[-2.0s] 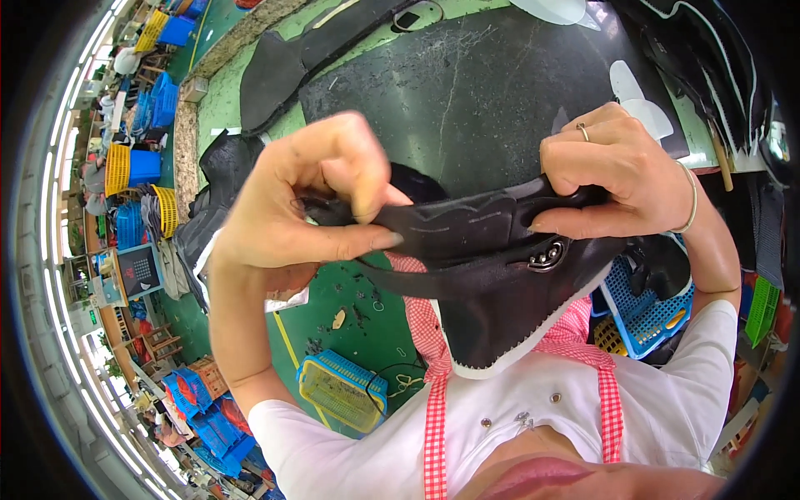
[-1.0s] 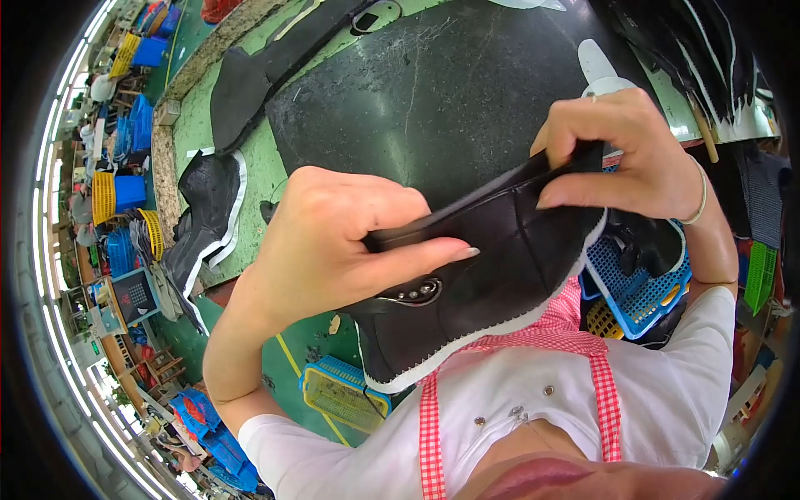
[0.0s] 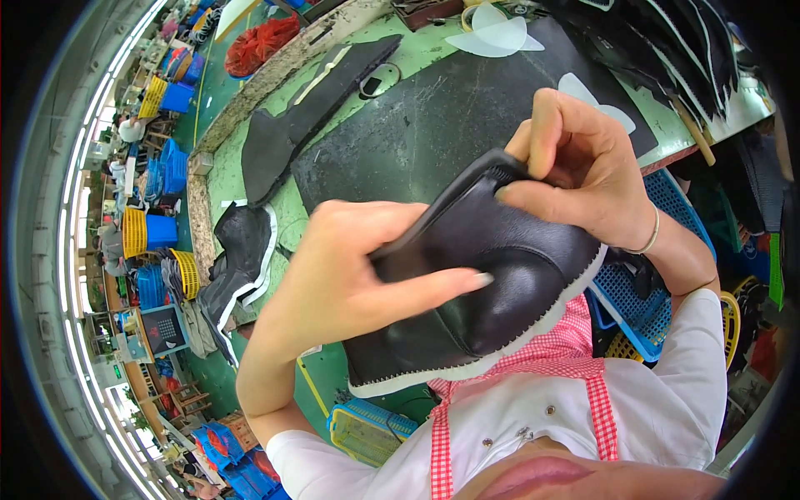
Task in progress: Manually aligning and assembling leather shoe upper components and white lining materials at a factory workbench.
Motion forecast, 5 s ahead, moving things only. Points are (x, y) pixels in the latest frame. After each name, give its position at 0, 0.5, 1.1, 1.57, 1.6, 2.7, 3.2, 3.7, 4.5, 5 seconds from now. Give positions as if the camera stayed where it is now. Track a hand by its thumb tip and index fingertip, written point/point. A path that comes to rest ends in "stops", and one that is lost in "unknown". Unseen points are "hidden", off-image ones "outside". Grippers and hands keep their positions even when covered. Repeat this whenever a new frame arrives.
black fur-lined boot upper with buckle: (475, 275) (363, 41) (348, 222) (354, 213) (358, 210) (407, 241) (436, 243) (416, 256) (374, 170) (340, 165)
left hand: (461, 266)/(442, 250) (285, 38)/(286, 37) (272, 258)/(284, 250) (403, 254)/(407, 226) (395, 251)/(400, 228) (385, 194)/(365, 188) (416, 213)/(424, 199) (396, 312)/(417, 274) (263, 170)/(280, 159) (257, 129)/(269, 127)
right hand: (510, 204)/(541, 172) (410, 122)/(393, 50) (458, 130)/(452, 107) (443, 169)/(432, 142) (447, 176)/(433, 155) (488, 233)/(489, 202) (487, 218)/(492, 188) (514, 242)/(468, 218) (547, 218)/(460, 130) (455, 128)/(402, 133)

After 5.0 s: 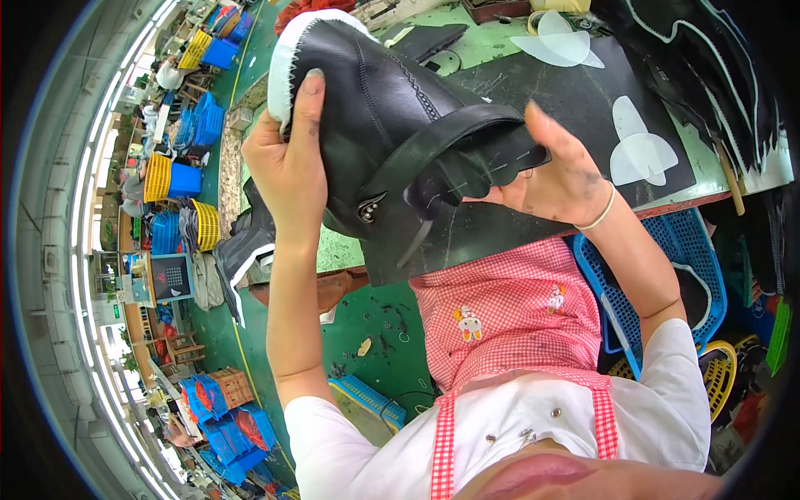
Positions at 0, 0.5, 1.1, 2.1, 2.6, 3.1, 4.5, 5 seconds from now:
black fur-lined boot upper with buckle: (394, 131) (387, 149) (437, 148) (439, 154) (452, 166) (657, 230) (638, 287) (638, 287)
white notched heel stiffener: (642, 159) (642, 159) (642, 159) (642, 159) (642, 159) hidden (620, 201) (656, 116)
white notched heel stiffener: (628, 120) (628, 120) (628, 120) (628, 120) (628, 120) hidden (615, 147) (618, 139)
left hand: (312, 81)/(324, 83) (297, 82)/(317, 78) (348, 109)/(359, 89) (333, 115)/(374, 103) (402, 110)/(409, 103) (582, 91)/(603, 115) (611, 188)/(632, 148) (623, 138)/(621, 144)
right hand: (515, 116)/(460, 111) (508, 145)/(446, 132) (490, 98)/(482, 90) (496, 155)/(478, 143) (450, 215)/(468, 194) (742, 270)/(725, 251) (626, 215)/(621, 184) (696, 165)/(685, 142)

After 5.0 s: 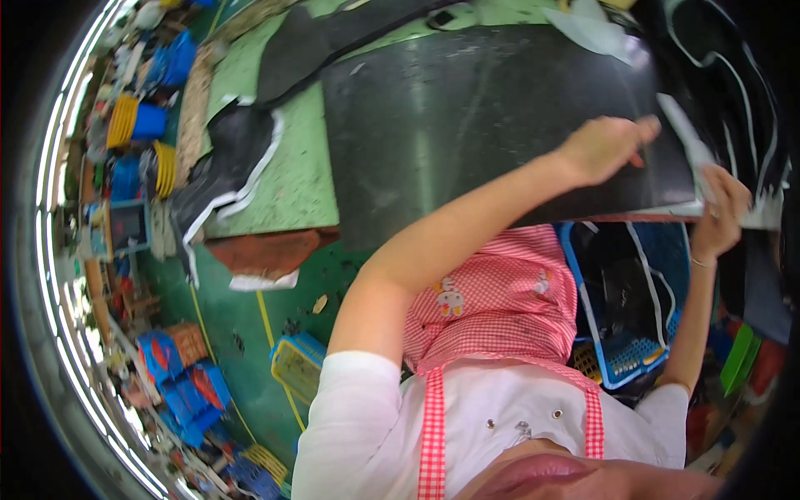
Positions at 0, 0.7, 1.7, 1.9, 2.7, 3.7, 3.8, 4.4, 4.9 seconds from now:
black leather boot upper with white trim: (228, 162) (228, 162) (256, 27) (484, 86) (534, 119) (569, 106) (561, 110) (520, 126) (520, 126)
white notched heel stiffener: (685, 135) (733, 171) (661, 102) (700, 110) (493, 158) (476, 145) (472, 161) (347, 126) (347, 126)
white notched heel stiffener: (647, 144) (654, 135) (680, 159) stops
white half-moon toe stiffener: (592, 25) (592, 25) (592, 25) (592, 25) hidden hidden hidden (600, 17) (614, 65)
left hand: (651, 144)/(643, 147) (638, 116)/(604, 119) (259, 78)/(275, 55) (426, 142)/(444, 88) (443, 143)/(438, 159) (460, 142)/(470, 127) (451, 159)/(471, 148) (492, 93)/(542, 65) (592, 60)/(598, 52)
right hand: (709, 193)/(707, 169) (749, 201)/(745, 183) (699, 144)/(684, 124) (710, 151)/(693, 123) (534, 130)/(540, 142) (503, 140)/(492, 128) (512, 162)/(492, 154) (595, 36)/(599, 32) (721, 73)/(712, 69)

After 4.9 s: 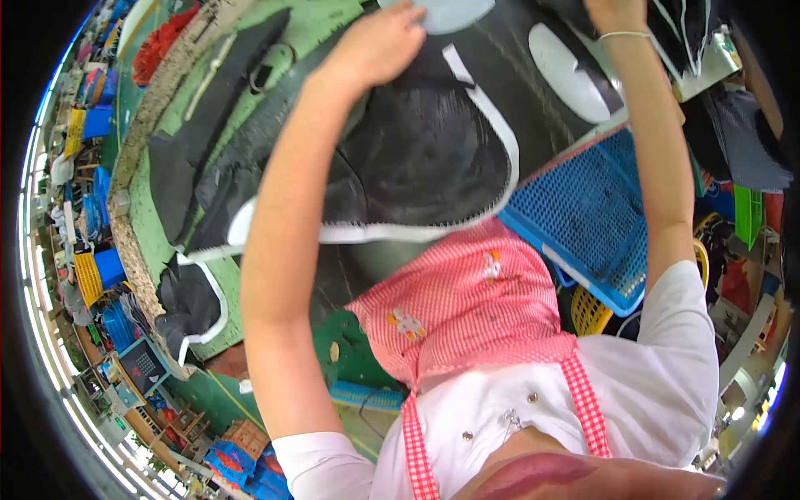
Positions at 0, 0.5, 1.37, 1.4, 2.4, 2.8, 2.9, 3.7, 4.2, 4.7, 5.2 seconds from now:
black leather boot upper with white trim: (369, 169) (369, 169) (367, 174) (357, 168) (473, 231) (494, 286) (498, 302) (490, 247) (482, 251) (455, 365) (419, 314)
white notched heel stiffener: (242, 222) (242, 222) (281, 232) (281, 226) hidden hidden hidden hidden hidden hidden hidden
white half-moon toe stiffener: (450, 12) (464, 161) (468, 177) (465, 165) hidden hidden hidden hidden hidden hidden hidden
dark fur lining piece with tape strip: (206, 119) (206, 119) (206, 119) (206, 119) (206, 119) (87, 144) (115, 145) (360, 196) (349, 212) (319, 209) (277, 249)
dark fur lining piece with tape strip: hidden hidden hidden hidden hidden (189, 143) (163, 178) (180, 242) stops
left hand: (422, 22)/(429, 7) (442, 173)/(431, 180) (412, 232)/(422, 199) (395, 220)/(396, 186) (220, 85)/(199, 67) (114, 136)/(116, 129) (163, 134)/(155, 118) (394, 123)/(374, 109) (295, 173)/(273, 148) (239, 206)/(232, 187) (299, 287)/(286, 225)
right hand: outside (504, 141)/(510, 150) (538, 166)/(506, 101) (543, 158)/(512, 86) (500, 161)/(498, 138) (521, 223)/(506, 206) (511, 242)/(495, 225) (449, 174)/(432, 163) (436, 159)/(429, 144) (465, 335)/(452, 324) (340, 263)/(342, 238)

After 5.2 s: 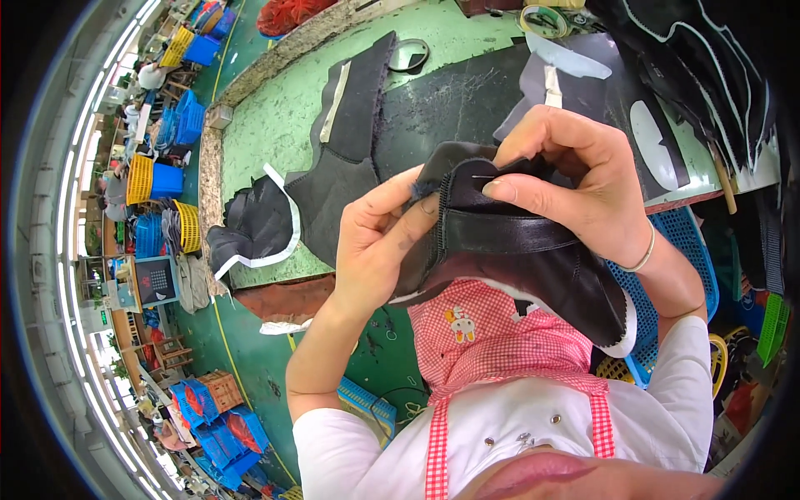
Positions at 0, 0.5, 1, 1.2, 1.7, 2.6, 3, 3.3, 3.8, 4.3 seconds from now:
black leather boot upper with white trim: (525, 262) (529, 251) (524, 271) (531, 279) (506, 281) (521, 258) (515, 280) (519, 277) (531, 312) (529, 300)
dark fur lining piece with tape strip: (456, 160) (458, 163) (498, 166) (526, 127) (523, 118) (514, 140) (449, 199) (499, 201) (502, 241) (508, 245)
left hand: (431, 214)/(444, 161) (434, 223)/(447, 164) (432, 188)/(420, 190) (424, 203)/(406, 203) (451, 217)/(439, 195) (402, 240)/(372, 218) (399, 245)/(399, 189) (453, 282)/(457, 224) (468, 278)/(477, 249) (444, 293)/(453, 278)
right hand: (494, 191)/(499, 176) (493, 178)/(503, 169) (515, 204)/(541, 188) (525, 212)/(559, 193) (543, 245)/(549, 204) (571, 178)/(599, 167) (561, 238)/(594, 205) (556, 244)/(584, 210) (545, 281)/(575, 247) (587, 261)/(608, 226)

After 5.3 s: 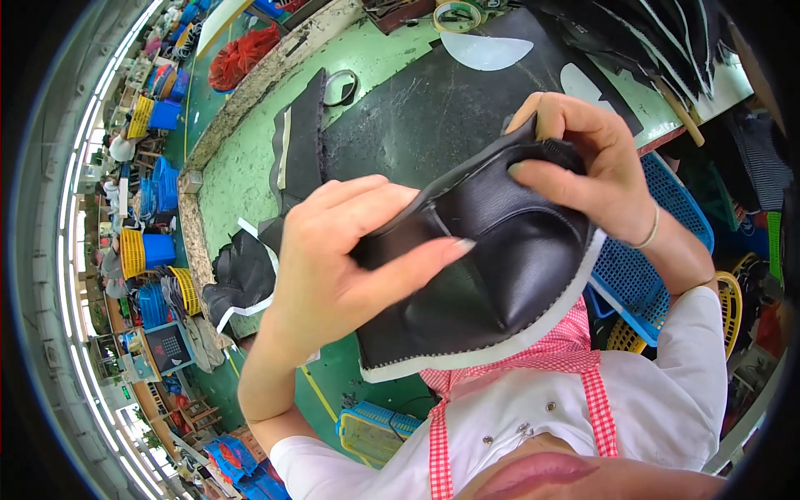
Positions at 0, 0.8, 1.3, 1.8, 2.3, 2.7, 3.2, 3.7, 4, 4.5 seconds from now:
black leather boot upper with white trim: (475, 269) (462, 265) (445, 263) (438, 268) (430, 264) (438, 241) (308, 28) (377, 240) (409, 239) (412, 243)
dark fur lining piece with tape strip: (462, 169) (443, 181) (411, 175) (415, 191) (421, 186) (412, 156) (378, 186) (359, 205) (386, 193) (407, 192)
left hand: (436, 248)/(422, 235) (446, 237)/(432, 222) (449, 232)/(437, 203) (439, 219)/(434, 198) (432, 207)/(436, 175) (424, 194)/(422, 175) (251, 37)/(255, 25) (277, 240)/(292, 233) (397, 246)/(392, 209) (393, 157)/(390, 132)
right hand: (517, 186)/(564, 171) (478, 196)/(512, 172) (488, 171)/(476, 136) (484, 188)/(489, 163) (477, 178)/(481, 151) (472, 161)/(468, 124) (366, 59)/(356, 8) (461, 139)/(447, 116) (483, 171)/(453, 141) (508, 205)/(462, 183)

